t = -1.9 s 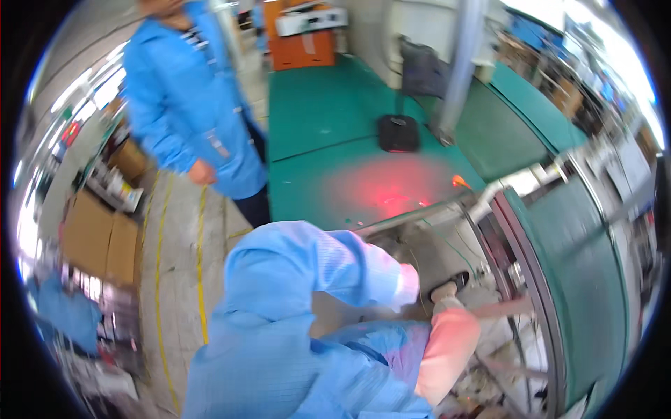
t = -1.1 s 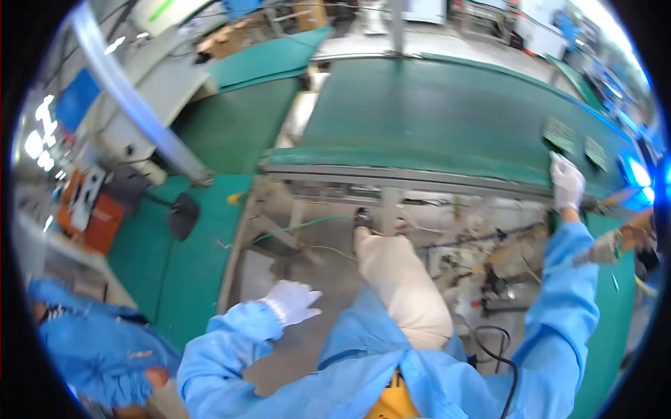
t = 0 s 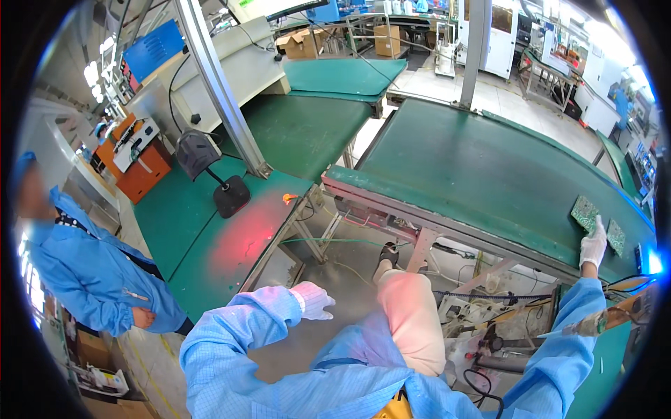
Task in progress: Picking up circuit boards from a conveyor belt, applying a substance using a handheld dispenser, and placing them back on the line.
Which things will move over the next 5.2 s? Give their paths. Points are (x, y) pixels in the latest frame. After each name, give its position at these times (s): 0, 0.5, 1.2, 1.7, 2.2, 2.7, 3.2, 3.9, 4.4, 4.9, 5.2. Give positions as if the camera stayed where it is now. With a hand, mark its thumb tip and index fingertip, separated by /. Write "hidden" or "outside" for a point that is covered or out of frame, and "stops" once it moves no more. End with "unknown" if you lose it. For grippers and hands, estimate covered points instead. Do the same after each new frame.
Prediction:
cream and green circuit board: (585, 214) (571, 204) (514, 192) (448, 182) (362, 229) (261, 226) (245, 212) (253, 207) (316, 46) (391, 248) (416, 260)
brown glue dispenser with blue nozzle: (600, 322) (600, 322) (600, 322) (600, 322) (604, 305) (596, 266) (596, 260) (596, 262) (598, 270) (599, 266) (593, 244)
left hand: (330, 318)/(329, 304) (453, 267)/(465, 242) (497, 204)/(499, 191) (439, 184)/(450, 182) (348, 234)/(361, 222) (246, 233)/(257, 222) (228, 217)/(239, 211) (234, 204)/(246, 196) (309, 50)/(320, 43) (384, 258)/(401, 236) (404, 264)/(422, 251)
right hand: (592, 234)/(598, 216) (577, 217)/(577, 205) (551, 181)/(543, 166) (636, 242)/(611, 215) (632, 296)/(625, 213) (611, 239)/(607, 198) (611, 232)/(606, 197) (606, 232)/(600, 192) (613, 240)/(603, 199) (613, 236)/(599, 193) (599, 218)/(581, 172)

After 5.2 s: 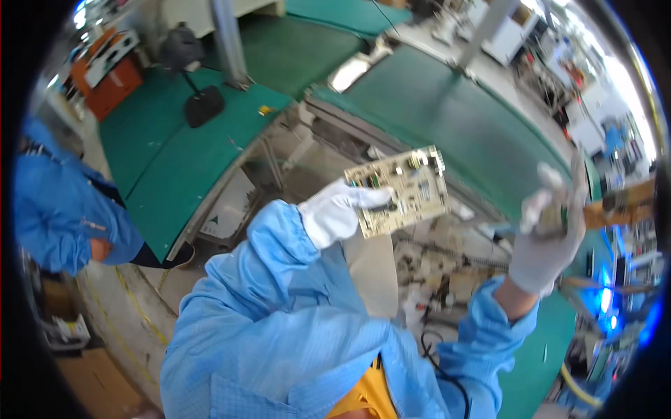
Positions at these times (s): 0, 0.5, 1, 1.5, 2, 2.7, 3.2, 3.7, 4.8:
cream and green circuit board: (397, 192) (431, 232) (449, 237) (444, 237) (438, 241) (433, 243) (430, 241) (425, 234) (407, 209)
brown glue dispenser with blue nozzle: (571, 217) (556, 211) (550, 209) (543, 211) (547, 205) (548, 209) (546, 212) (547, 214) (562, 221)
left hand: (387, 192)/(403, 185) (405, 243)/(415, 231) (437, 253)/(441, 237) (433, 254)/(439, 237) (416, 241)/(426, 229) (409, 238)/(419, 230) (403, 218)/(415, 219) (388, 207)/(404, 205) (387, 220)/(399, 217)
right hand: (582, 195)/(570, 155) (580, 192)/(561, 142) (578, 180)/(561, 137) (589, 202)/(549, 144) (575, 190)/(553, 147) (578, 204)/(557, 156) (575, 205)/(554, 162) (579, 215)/(556, 166) (599, 223)/(572, 166)

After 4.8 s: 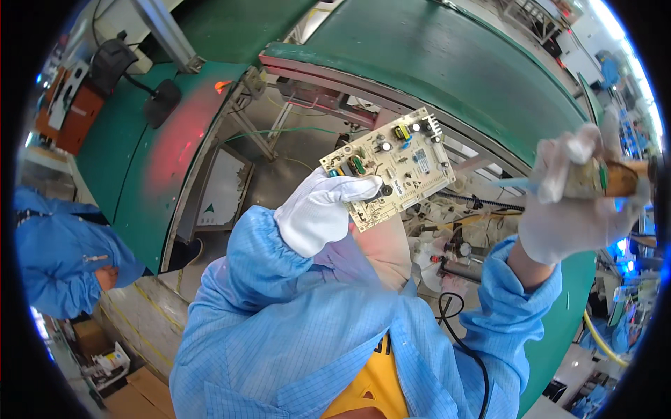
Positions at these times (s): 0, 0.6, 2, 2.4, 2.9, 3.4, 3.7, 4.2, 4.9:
cream and green circuit board: (388, 169) (242, 21) (197, 32) stops
cream and green circuit board: hidden hidden (472, 97) outside (278, 170) (190, 170) (163, 159) (151, 141) (169, 117)
brown glue dispenser with blue nozzle: (598, 179) hidden (603, 219) stops
left hand: (368, 182)/(384, 173) (253, 33)/(252, 22) (462, 89)/(462, 81) outside (262, 183)/(271, 156) (176, 183)/(187, 160) (154, 171)/(162, 146) (138, 146)/(154, 132) (159, 130)/(174, 110)
right hand: (634, 178)/(597, 99) (559, 132)/(555, 126) (475, 103)/(493, 50) (533, 102)/(544, 89) (512, 127)/(510, 122) (513, 126)/(511, 119) (516, 132)/(513, 124) (517, 131)/(517, 121) (553, 119)/(557, 104)

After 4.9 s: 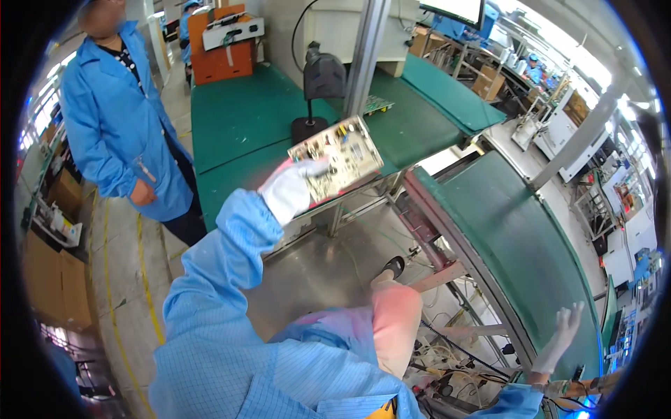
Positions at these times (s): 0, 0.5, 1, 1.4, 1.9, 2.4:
cream and green circuit board: (337, 158) (435, 259) (463, 310) (481, 332) (478, 342) (473, 335)
brown glue dispenser with blue nozzle: (575, 388) (562, 398) (574, 350) (573, 330) (569, 338) (570, 337)
left hand: (325, 160)/(341, 155) (427, 260)/(439, 254) (461, 308)/(472, 300) (473, 339)/(485, 321) (471, 350)/(481, 330) (470, 340)/(479, 327)
right hand: (569, 313)/(578, 303) (590, 384)/(592, 361) (589, 334)/(588, 303) (592, 323)/(593, 284) (592, 323)/(585, 290) (597, 328)/(590, 294)

